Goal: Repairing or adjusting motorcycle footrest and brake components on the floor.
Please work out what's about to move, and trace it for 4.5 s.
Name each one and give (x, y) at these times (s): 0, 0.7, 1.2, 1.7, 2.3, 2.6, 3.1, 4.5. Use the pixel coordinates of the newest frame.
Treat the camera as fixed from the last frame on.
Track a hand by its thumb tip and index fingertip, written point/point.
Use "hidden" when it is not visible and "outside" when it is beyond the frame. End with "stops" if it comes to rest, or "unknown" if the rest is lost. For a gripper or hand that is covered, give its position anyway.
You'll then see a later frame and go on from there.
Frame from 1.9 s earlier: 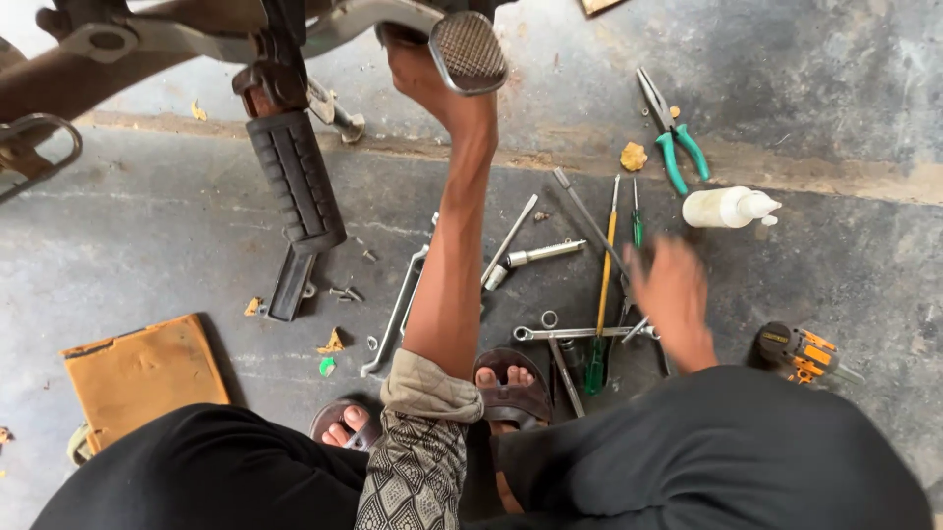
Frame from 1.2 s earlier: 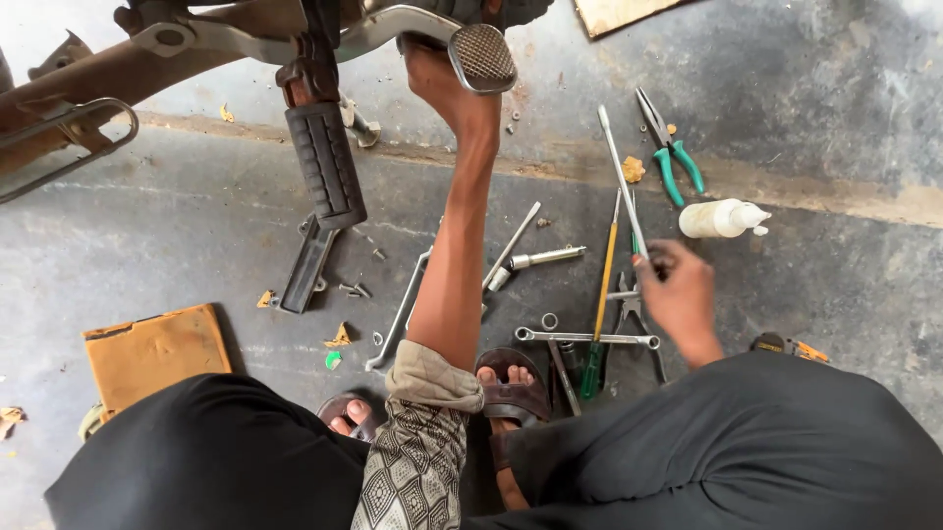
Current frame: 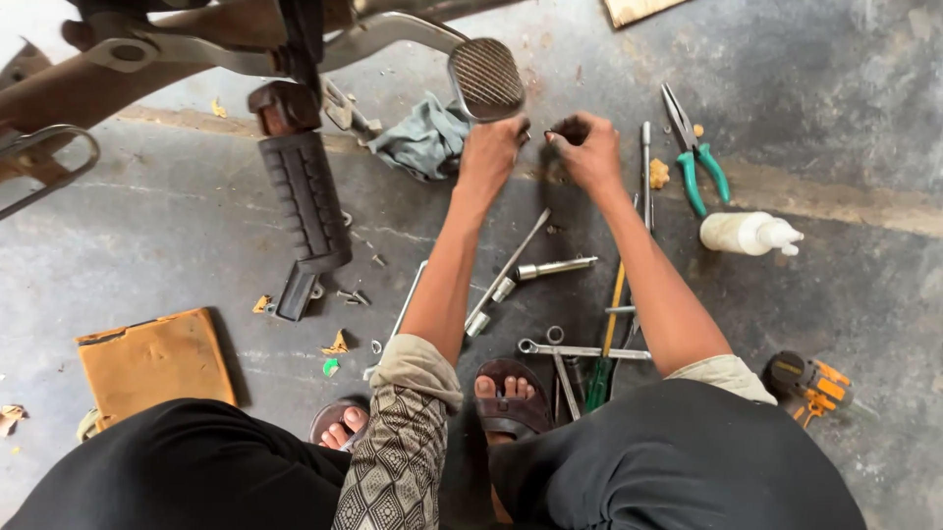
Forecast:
small metal bolt: (551, 135) (549, 149) (564, 185) (559, 192) (550, 197) (551, 203) (544, 207) (542, 195)
small metal washer: hidden (541, 149) (541, 174) (530, 208) (531, 207) (527, 210) hidden (537, 198)
left hand: (519, 132)/(520, 132) (546, 147)/(537, 140) (541, 171)/(546, 160) (532, 207)/(531, 195) (534, 209)/(531, 200) (527, 213)/(529, 202) (514, 199)/(518, 187) (536, 205)/(536, 189)
right hand: (551, 135)/(555, 133) (551, 148)/(552, 144) (568, 188)/(564, 177) (560, 190)/(562, 187) (550, 197)/(552, 193) (552, 202)/(554, 198) (547, 210)/(540, 200) (548, 201)/(545, 191)

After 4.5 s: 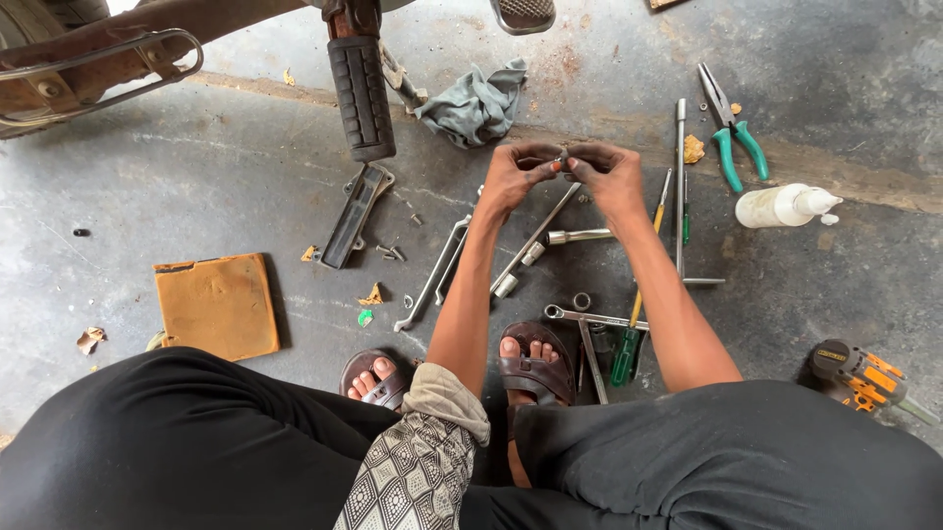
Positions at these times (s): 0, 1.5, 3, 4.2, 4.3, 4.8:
grey-blue cloth rag: (474, 106) (474, 106) (474, 106) (474, 106) (474, 106) (439, 121)
small metal bolt: (564, 158) (565, 158) (566, 164) (585, 129) (589, 113) (583, 19)
left hand: (559, 167)/(559, 153) (567, 167)/(559, 164) (562, 167)/(562, 158) (584, 124)/(590, 114) (584, 119)/(590, 103) (510, 42)/(496, 39)
right hand: (570, 162)/(568, 152) (568, 159)/(567, 155) (568, 166)/(567, 155) (590, 133)/(595, 122) (592, 122)/(597, 113) outside

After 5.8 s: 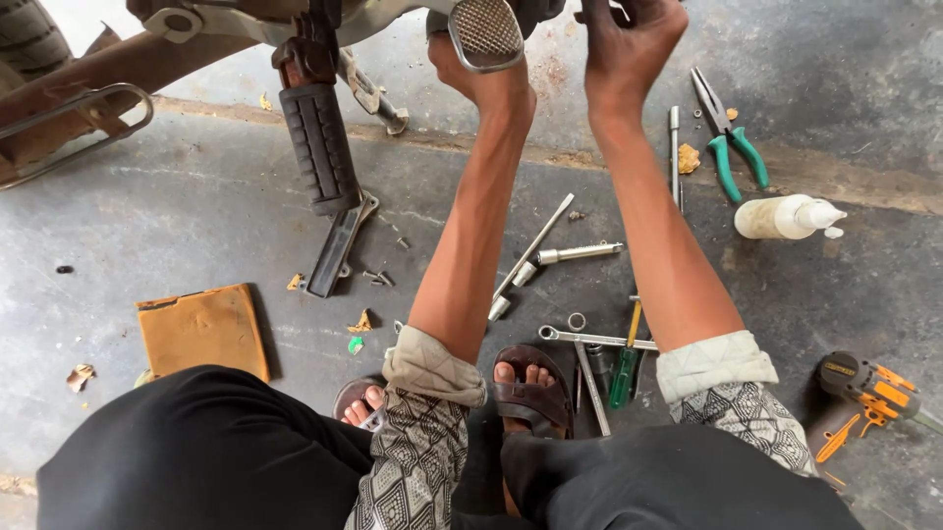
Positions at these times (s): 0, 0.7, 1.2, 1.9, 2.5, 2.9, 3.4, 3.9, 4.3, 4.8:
steel T-handle socket wrench: (675, 191) (675, 191) (675, 191) (675, 191) (675, 191) (675, 191) (675, 191) (666, 214) (733, 199) (681, 122)
grey-blue cloth rag: (523, 15) (531, 12) (535, 12) (537, 10) (524, 4) (549, 13) (544, 11) (538, 9) (527, 11) (529, 2)
left hand: outside outside (516, 9)/(501, 6) (512, 8)/(505, 6) (525, 7)/(505, 4) (529, 13)/(513, 11) (514, 1)/(504, 16) (510, 2)/(499, 7) (522, 23)/(505, 22) (526, 16)/(507, 13)
right hand: outside outside outside outside outside (645, 38)/(656, 63) (683, 340)/(704, 331) (669, 307)/(689, 282) (768, 238)/(762, 234) (746, 238)/(750, 206)

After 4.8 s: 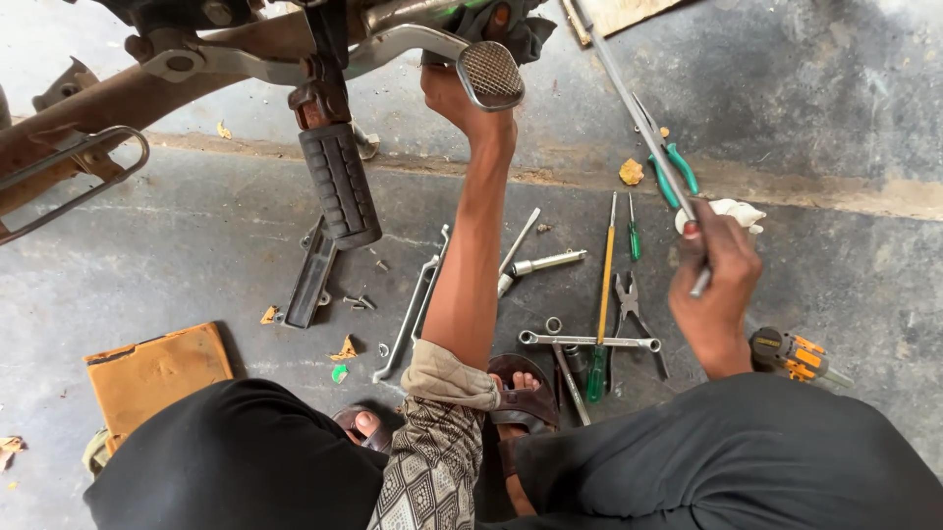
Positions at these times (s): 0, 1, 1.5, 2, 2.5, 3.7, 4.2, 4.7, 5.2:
steel T-handle socket wrench: (644, 130) (609, 125) (634, 138) (619, 221) (634, 224) stops
grey-blue cloth rag: (505, 26) (515, 27) (515, 31) (522, 36) (508, 135) (638, 264) (640, 263) (648, 268) (680, 272)
small metal washer: hidden hidden hidden hidden hidden (514, 76) (514, 76) (514, 76) (529, 116)
left hand: (493, 39)/(475, 36) (509, 34)/(485, 30) (506, 30)/(483, 26) (499, 29)/(482, 29) (517, 119)/(513, 113) (421, 18)/outside (459, 0)/outside (440, 27)/(425, 17) (471, 204)/(465, 198)
right hand: (697, 228)/(697, 201) (665, 213)/(634, 210) (685, 224)/(658, 220) (629, 285)/(632, 270) (609, 270)/(629, 223) (634, 259)/(645, 256) (639, 258)/(645, 258) (647, 259)/(653, 257) (532, 121)/(532, 110)

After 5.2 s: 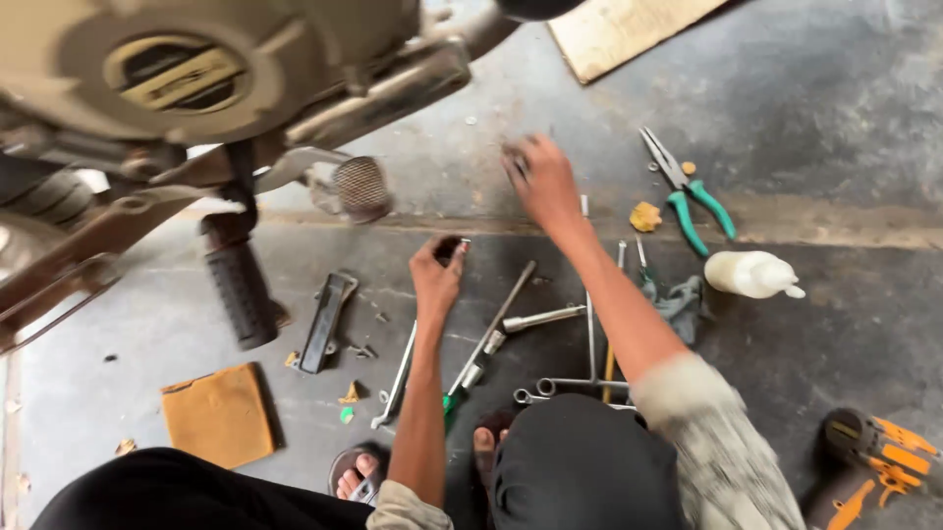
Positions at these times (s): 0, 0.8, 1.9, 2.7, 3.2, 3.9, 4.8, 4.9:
small metal bolt: (463, 243) (504, 236) (530, 277) (543, 276) (537, 277) (536, 278) (530, 263) (529, 264)
small metal washer: (491, 163) (507, 241) (530, 283) (537, 281) (537, 282) (531, 288) hidden hidden
left hand: (463, 244)/(459, 237) (497, 244)/(496, 239) (525, 286)/(520, 281) (533, 283)/(538, 268) (526, 274)/(531, 263) (532, 275)/(536, 266) (530, 269)/(535, 252) (529, 269)/(534, 255)
right hand: (509, 162)/(512, 150) (515, 237)/(512, 224) (542, 274)/(539, 266) (552, 274)/(553, 263) (550, 276)/(550, 266) (538, 281)/(538, 271) (565, 281)/(556, 264) (568, 280)/(560, 264)

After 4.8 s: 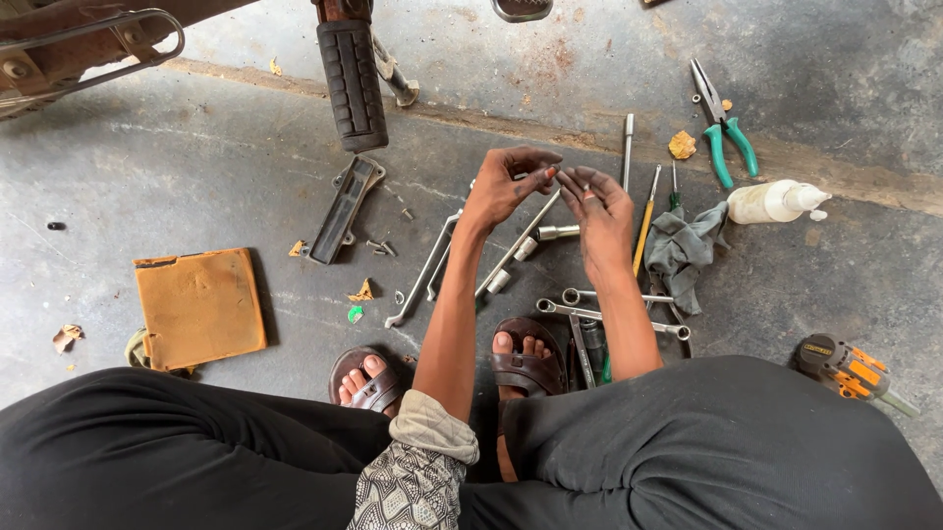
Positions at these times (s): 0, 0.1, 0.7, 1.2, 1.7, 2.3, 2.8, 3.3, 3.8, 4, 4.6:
small metal bolt: (553, 169) (552, 169) (553, 175) (560, 181) (568, 178) (561, 178) (569, 185) stops
left hand: (555, 173)/(557, 160) (553, 173)/(556, 163) (553, 174)/(556, 169) (556, 182)/(561, 172) (559, 177)/(564, 175) (560, 176)/(559, 177) (566, 186)/(569, 177) (562, 180)/(565, 176) (554, 177)/(558, 173) (557, 176)/(559, 173) (563, 183)/(563, 181)
right hand: (583, 189)/(576, 173) (586, 188)/(579, 174) (578, 185)/(583, 175) (564, 185)/(564, 181) (573, 183)/(569, 184) (580, 183)/(577, 183) (573, 188)/(568, 189) (590, 190)/(591, 183) (578, 192)/(575, 179) (567, 191)/(567, 180) (569, 190)/(569, 185)

